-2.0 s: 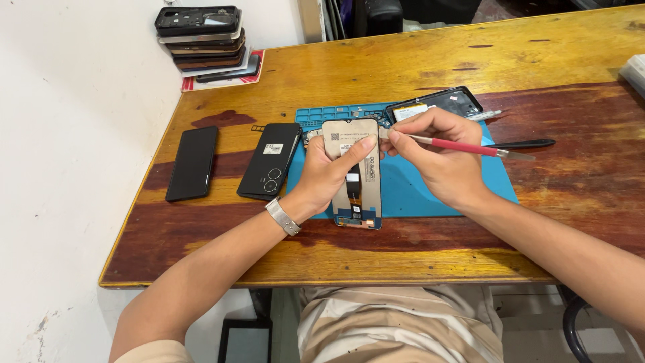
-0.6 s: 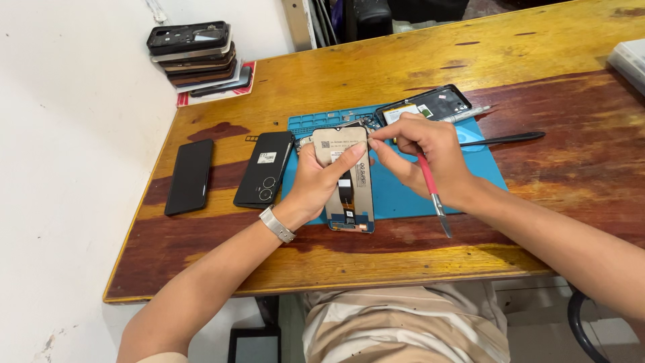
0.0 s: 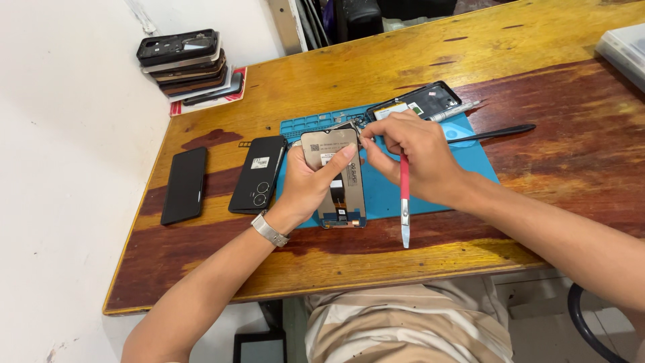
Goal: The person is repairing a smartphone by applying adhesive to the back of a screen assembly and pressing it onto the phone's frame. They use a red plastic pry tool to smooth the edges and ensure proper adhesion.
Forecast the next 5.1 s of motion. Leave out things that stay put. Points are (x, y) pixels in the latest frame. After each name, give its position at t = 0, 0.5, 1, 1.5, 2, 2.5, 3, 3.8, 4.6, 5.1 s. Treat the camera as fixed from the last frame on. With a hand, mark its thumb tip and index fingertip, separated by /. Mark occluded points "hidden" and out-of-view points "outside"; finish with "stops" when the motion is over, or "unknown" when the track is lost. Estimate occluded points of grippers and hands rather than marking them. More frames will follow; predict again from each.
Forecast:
phone screen assembly: (336, 178) (335, 179) (333, 178) (334, 178) (334, 178) (326, 173) (331, 180) (327, 177) (321, 173) (322, 169)
red-handled pry tool: (405, 185) (410, 176) (410, 186) (409, 182) (407, 163) (397, 168) (407, 191) (397, 162) (414, 147) (410, 140)
left hand: (350, 152)/(355, 147) (349, 152)/(356, 145) (348, 149)/(352, 148) (352, 152)/(356, 148) (350, 152)/(356, 147) (331, 139)/(341, 139) (341, 149)/(346, 143) (334, 143)/(344, 144) (321, 135)/(332, 141) (329, 134)/(336, 133)
right hand: (364, 146)/(367, 140) (368, 140)/(371, 135) (362, 153)/(363, 142) (366, 147)/(368, 140) (373, 135)/(376, 128) (367, 147)/(378, 145) (360, 154)/(357, 145) (370, 144)/(373, 136) (373, 143)/(363, 154) (362, 141)/(360, 160)

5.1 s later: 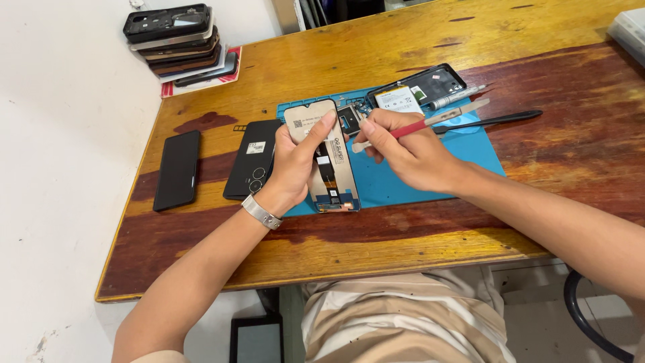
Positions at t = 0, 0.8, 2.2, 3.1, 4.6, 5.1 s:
phone screen assembly: (322, 156) (324, 157) (311, 147) (308, 144) (322, 151) (321, 151)
red-handled pry tool: (416, 126) (415, 131) (400, 160) (391, 173) (399, 163) (398, 166)
left hand: (330, 119)/(337, 118) (331, 120)/(339, 119) (317, 111)/(322, 115) (309, 106)/(316, 105) (335, 186)/(347, 148) (337, 180)/(342, 152)
right hand: (365, 127)/(363, 147) (366, 131)/(359, 149) (350, 153)/(357, 158) (351, 171)/(364, 174) (356, 167)/(378, 172) (355, 171)/(376, 175)

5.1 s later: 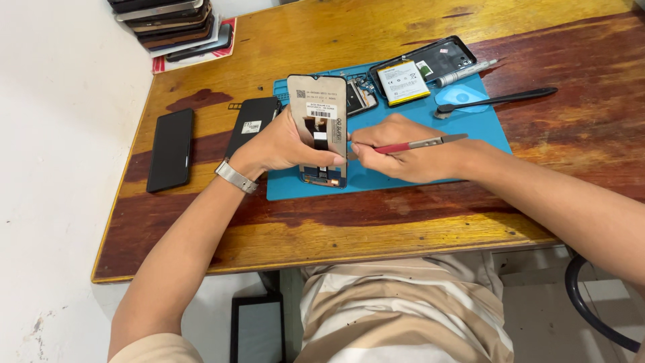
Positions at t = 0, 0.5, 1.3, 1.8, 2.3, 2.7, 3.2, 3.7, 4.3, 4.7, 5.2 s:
phone screen assembly: (319, 131) (318, 131) (317, 132) (320, 131) (321, 122) (310, 132) (310, 139) (307, 137) (307, 137) (305, 139) (303, 146)
red-handled pry tool: (401, 147) (389, 155) (381, 156) (392, 144) (398, 141) (387, 167) (373, 205) (380, 203) stops
left hand: (337, 162)/(342, 132) (335, 160)/(341, 130) (335, 166)/(342, 137) (337, 163)/(346, 140) (300, 90)/(344, 80) (259, 72)/(328, 84) (264, 85)/(315, 93) (261, 91)/(305, 95) (263, 91)/(304, 102) (261, 94)/(303, 106) (253, 100)/(299, 121)
right hand: (356, 152)/(378, 156) (351, 168)/(370, 173) (354, 169)/(368, 173) (357, 163)/(380, 164) (368, 154)/(377, 152) (348, 167)/(348, 156) (349, 197)/(326, 188) (353, 194)/(332, 184) (350, 196)/(327, 181) (352, 192)/(328, 178) (346, 190)/(347, 181)

